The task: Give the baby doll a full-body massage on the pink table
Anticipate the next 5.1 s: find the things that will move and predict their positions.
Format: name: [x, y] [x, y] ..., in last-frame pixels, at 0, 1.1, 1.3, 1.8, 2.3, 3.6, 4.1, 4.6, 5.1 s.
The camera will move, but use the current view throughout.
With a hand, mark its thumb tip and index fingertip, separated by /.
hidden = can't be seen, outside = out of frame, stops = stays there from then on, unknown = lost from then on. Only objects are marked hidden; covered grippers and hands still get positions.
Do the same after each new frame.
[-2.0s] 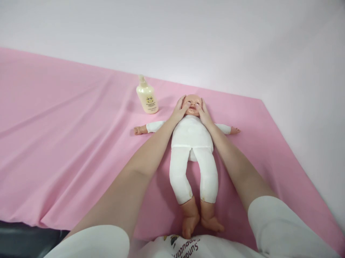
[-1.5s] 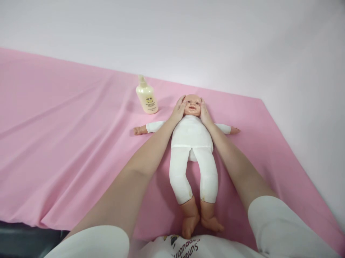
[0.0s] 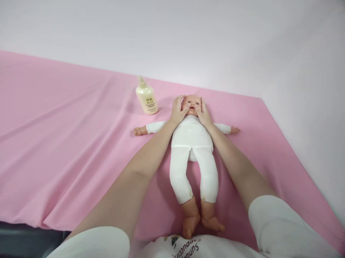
left hand: [189, 104]/[186, 97] [180, 101]/[183, 100] [188, 105]/[186, 96] [190, 105]/[187, 93] [188, 104]/[186, 93] [187, 102]/[187, 94] [181, 98]/[184, 95] [184, 99]/[184, 97] [192, 108]/[184, 94]
right hand: [194, 104]/[199, 96] [202, 102]/[198, 102] [195, 103]/[197, 99] [197, 102]/[196, 98] unknown

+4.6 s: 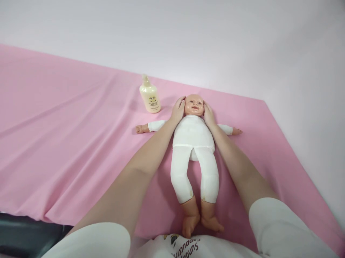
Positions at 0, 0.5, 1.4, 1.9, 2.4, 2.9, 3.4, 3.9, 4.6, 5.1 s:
left hand: [186, 99]/[187, 97] [195, 108]/[186, 94] [194, 106]/[187, 94] [194, 107]/[187, 95] [192, 106]/[187, 94] [191, 107]/[187, 94] [191, 106]/[187, 95] [192, 110]/[187, 94] [188, 100]/[188, 95] [185, 106]/[189, 98]
right hand: [201, 101]/[199, 98] [191, 110]/[203, 98] [191, 109]/[201, 97] [192, 109]/[202, 97] [193, 108]/[201, 97] [197, 106]/[202, 97] unknown

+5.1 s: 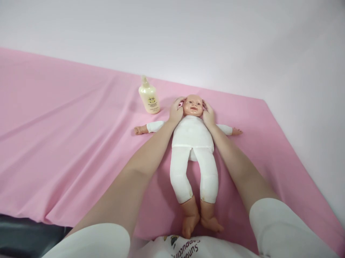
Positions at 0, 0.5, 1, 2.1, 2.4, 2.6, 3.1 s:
left hand: [184, 107]/[188, 98] [191, 113]/[189, 95] [195, 115]/[189, 94] [186, 109]/[189, 94] [190, 113]/[188, 94] [192, 113]/[188, 94] [186, 113]/[188, 95]
right hand: [199, 106]/[200, 98] [197, 112]/[201, 98] [195, 114]/[202, 97] [198, 110]/[202, 98] [194, 113]/[202, 97] [191, 114]/[202, 96] [195, 114]/[201, 97]

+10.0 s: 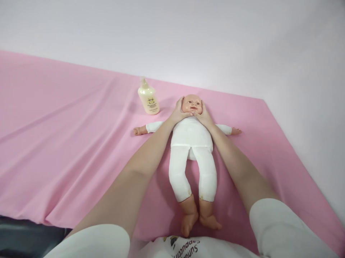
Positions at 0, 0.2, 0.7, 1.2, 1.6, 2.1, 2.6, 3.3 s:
left hand: [193, 114]/[185, 96] [189, 107]/[184, 97] [181, 99]/[184, 100] [186, 101]/[182, 96] [186, 101]/[183, 96] [194, 111]/[192, 97] [191, 107]/[185, 95] [190, 106]/[187, 95]
right hand: [189, 111]/[201, 98] [196, 105]/[200, 99] [198, 104]/[198, 100] [201, 102]/[197, 101] [200, 101]/[197, 100] [195, 104]/[192, 98] [195, 103]/[199, 99] [193, 104]/[196, 96]

